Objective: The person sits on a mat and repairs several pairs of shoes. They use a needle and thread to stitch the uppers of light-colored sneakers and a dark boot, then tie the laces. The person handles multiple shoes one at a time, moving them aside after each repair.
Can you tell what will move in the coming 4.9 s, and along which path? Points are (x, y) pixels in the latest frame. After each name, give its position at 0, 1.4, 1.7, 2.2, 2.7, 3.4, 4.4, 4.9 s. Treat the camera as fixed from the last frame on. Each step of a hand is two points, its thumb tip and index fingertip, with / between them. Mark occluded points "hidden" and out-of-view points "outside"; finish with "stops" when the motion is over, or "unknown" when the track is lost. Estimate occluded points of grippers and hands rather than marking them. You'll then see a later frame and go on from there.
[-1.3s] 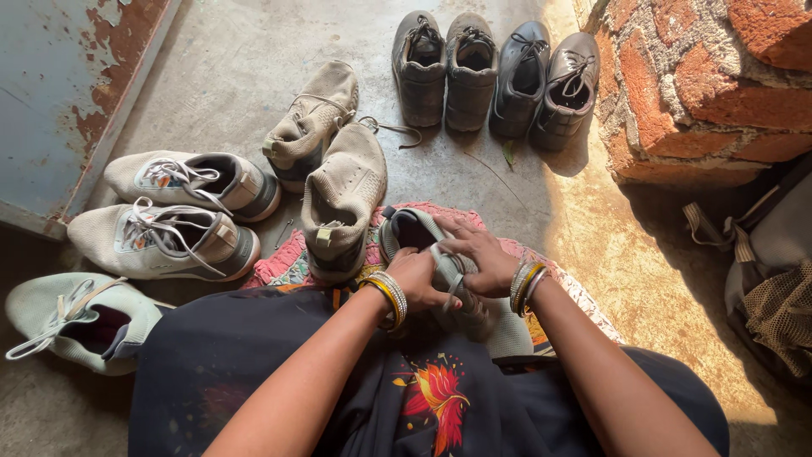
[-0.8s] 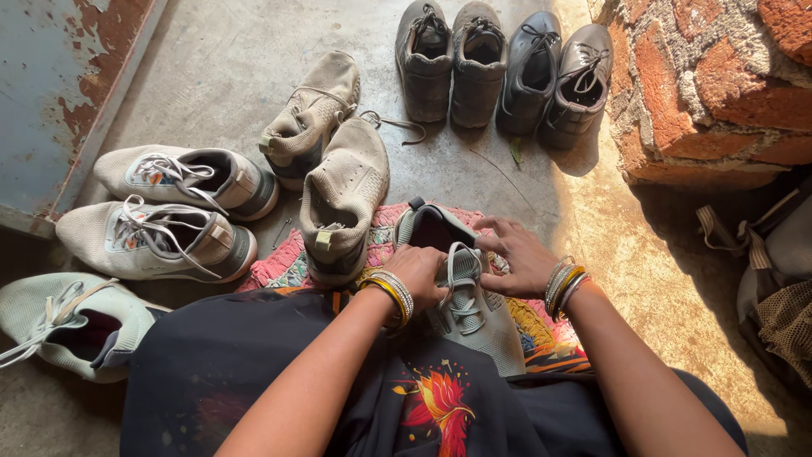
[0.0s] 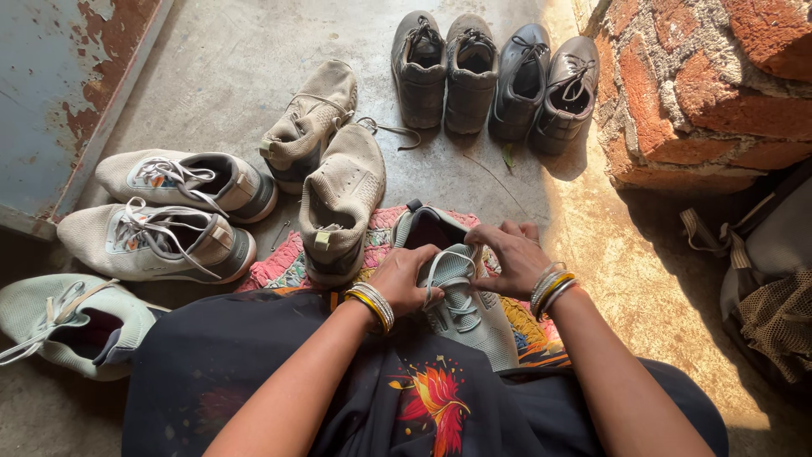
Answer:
mint green knit sneaker: (457, 289) (464, 285) (464, 285) (472, 290) (467, 296) (450, 259) (441, 261) (456, 234)
left hand: (441, 296)/(440, 259) (267, 221)/(293, 232) (427, 258)/(418, 236) (464, 292)/(441, 270) (475, 284)/(438, 264) (449, 246)/(457, 246) (436, 252)/(457, 244) (427, 227)/(452, 221)
right hand: (472, 290)/(469, 243) (492, 252)/(490, 230) (505, 225)/(507, 209) (531, 216)/(535, 193) (563, 211)/(580, 200) (506, 257)/(528, 226) (452, 297)/(503, 240) (454, 267)/(477, 240)

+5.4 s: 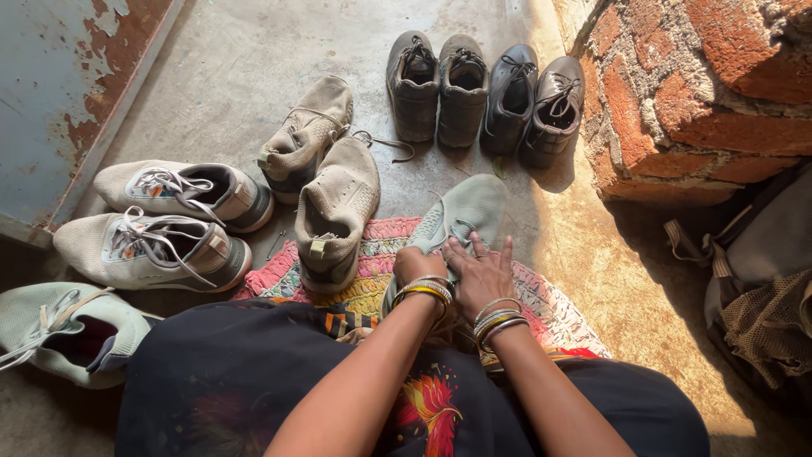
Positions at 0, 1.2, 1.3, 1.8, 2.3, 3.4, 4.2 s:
mint green knit sneaker: (450, 235) (485, 225) (482, 229) (465, 244) (457, 249) (458, 248) (466, 243)
crumpled brown rag: hidden (423, 217) (459, 157) (367, 201) (364, 217) (361, 264) (342, 257)
left hand: (437, 254)/(428, 266) (394, 216)/(407, 191) (428, 198)/(442, 158) (361, 190)/(361, 187) (361, 212)/(372, 196) (358, 267)/(352, 260) (446, 213)/(460, 210)
right hand: (456, 274)/(445, 240) (501, 228)/(512, 245) (490, 225)/(509, 251) (484, 245)/(482, 236) (484, 249)/(482, 235) (495, 243)/(482, 224) (486, 225)/(479, 237)

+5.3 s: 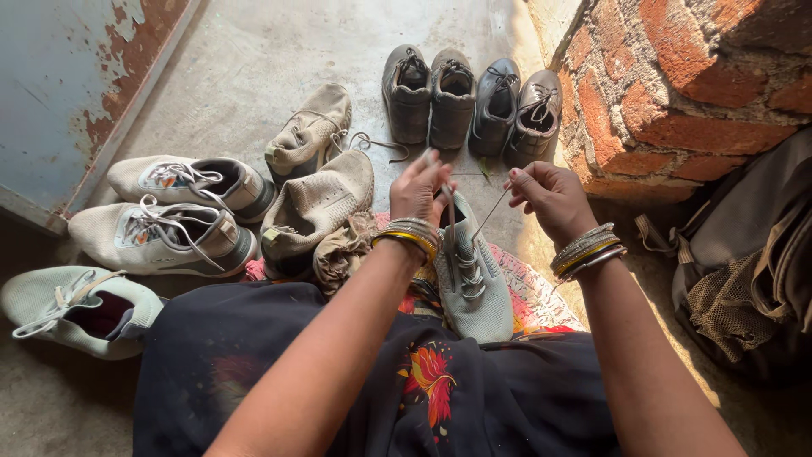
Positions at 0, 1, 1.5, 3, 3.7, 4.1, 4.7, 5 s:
left hand: (445, 169)/(443, 157) (485, 204)/(485, 220) (466, 207)/(467, 206) (384, 238)/(376, 240) (466, 248)/(452, 245) (451, 255)/(442, 261) (471, 218)/(466, 235) (476, 222)/(477, 225)
right hand: (515, 173)/(513, 188) (493, 210)/(488, 202) (540, 214)/(534, 204) (537, 242)/(536, 241) (472, 245)/(478, 247) (479, 244)/(486, 246) (478, 244)/(483, 252) (488, 237)/(494, 235)

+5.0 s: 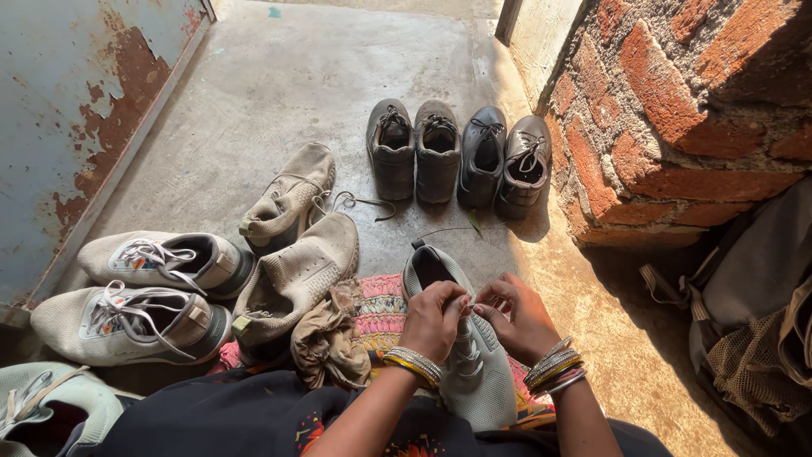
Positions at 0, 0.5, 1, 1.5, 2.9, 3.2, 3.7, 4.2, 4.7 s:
mint green knit sneaker: (467, 345) (466, 348) (462, 345) (454, 341) (456, 343) (456, 339) (452, 336) (453, 344) (435, 348)
left hand: (461, 297)/(463, 300) (470, 313)/(464, 305) (448, 290)/(453, 284) (443, 290)/(446, 289) (453, 314)/(455, 304) (440, 324)/(429, 321) (423, 301)/(414, 291) (452, 302)/(434, 299) (432, 281)/(424, 270)
right hand: (476, 310)/(482, 306) (461, 307)/(464, 303) (459, 300)/(458, 296) (452, 308)/(448, 302) (464, 285)/(463, 291) (473, 282)/(474, 289) (501, 262)/(499, 257) (459, 310)/(459, 297) (445, 343)/(458, 314)

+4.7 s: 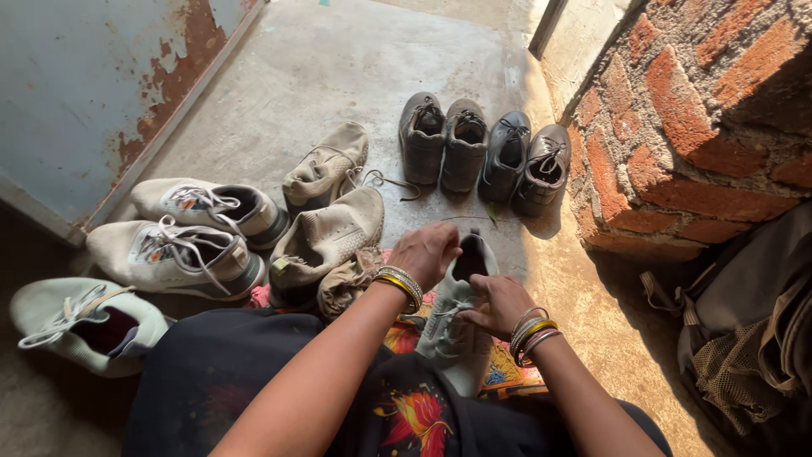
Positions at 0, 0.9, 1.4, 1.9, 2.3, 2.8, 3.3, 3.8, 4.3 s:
mint green knit sneaker: (457, 315) (482, 258) (427, 256) (453, 271) (448, 281) (441, 202) outside (66, 385) (76, 355)
crumpled brown rag: (348, 284) (356, 303) (378, 274) (370, 217) (374, 242) (346, 296) stops
left hand: (460, 255)/(453, 245) (351, 274)/(358, 271) (449, 249)/(460, 230) (417, 218)/(415, 201) (354, 217)/(359, 204) (308, 187)/(279, 143) outside (59, 377)/(27, 384) (60, 347)/(25, 350)
right hand: (462, 316)/(477, 292) (505, 246)/(514, 250) (472, 253)/(465, 254) (489, 240)/(481, 237) (479, 255)/(471, 252) (477, 164)/(495, 158) outside (82, 387)/(80, 368) (100, 336)/(99, 330)

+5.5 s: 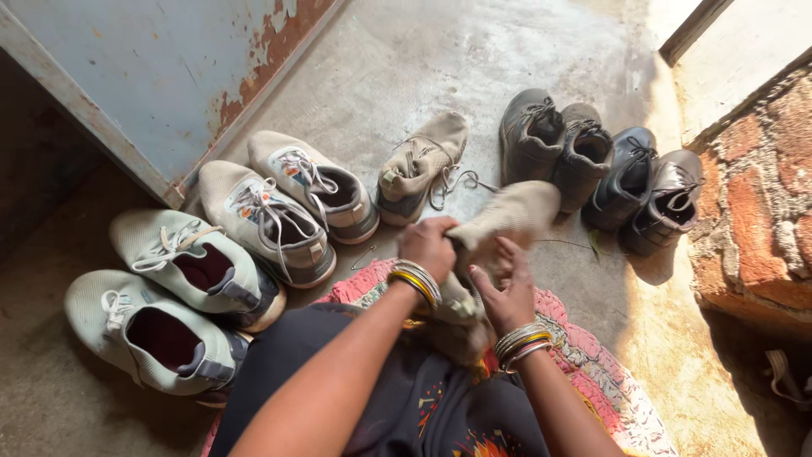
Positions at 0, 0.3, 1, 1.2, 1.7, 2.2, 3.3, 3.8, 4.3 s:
beige knit sneaker without lace: (488, 248) (541, 247) (529, 243) (524, 254) (501, 319) (539, 242) stops
loose beige shoelace: (459, 182) (459, 182) (468, 174) (459, 190) (541, 262) (520, 275) (466, 279) (461, 277) (453, 278)
left hand: (444, 239)/(457, 224) (500, 266)/(507, 253) (440, 232)/(443, 226) (471, 224)/(471, 220) (528, 241)/(534, 232) (481, 224)/(487, 215) (376, 250)/(371, 250) (357, 252)/(359, 253) (341, 250)/(346, 254)
right hand: (474, 270)/(498, 240) (529, 271)/(542, 248) (498, 264)/(501, 244) (524, 279)/(509, 259) (516, 338)/(514, 325) (558, 290)/(553, 277) (520, 280)/(519, 280) (501, 275)/(504, 277) (474, 269)/(474, 264)

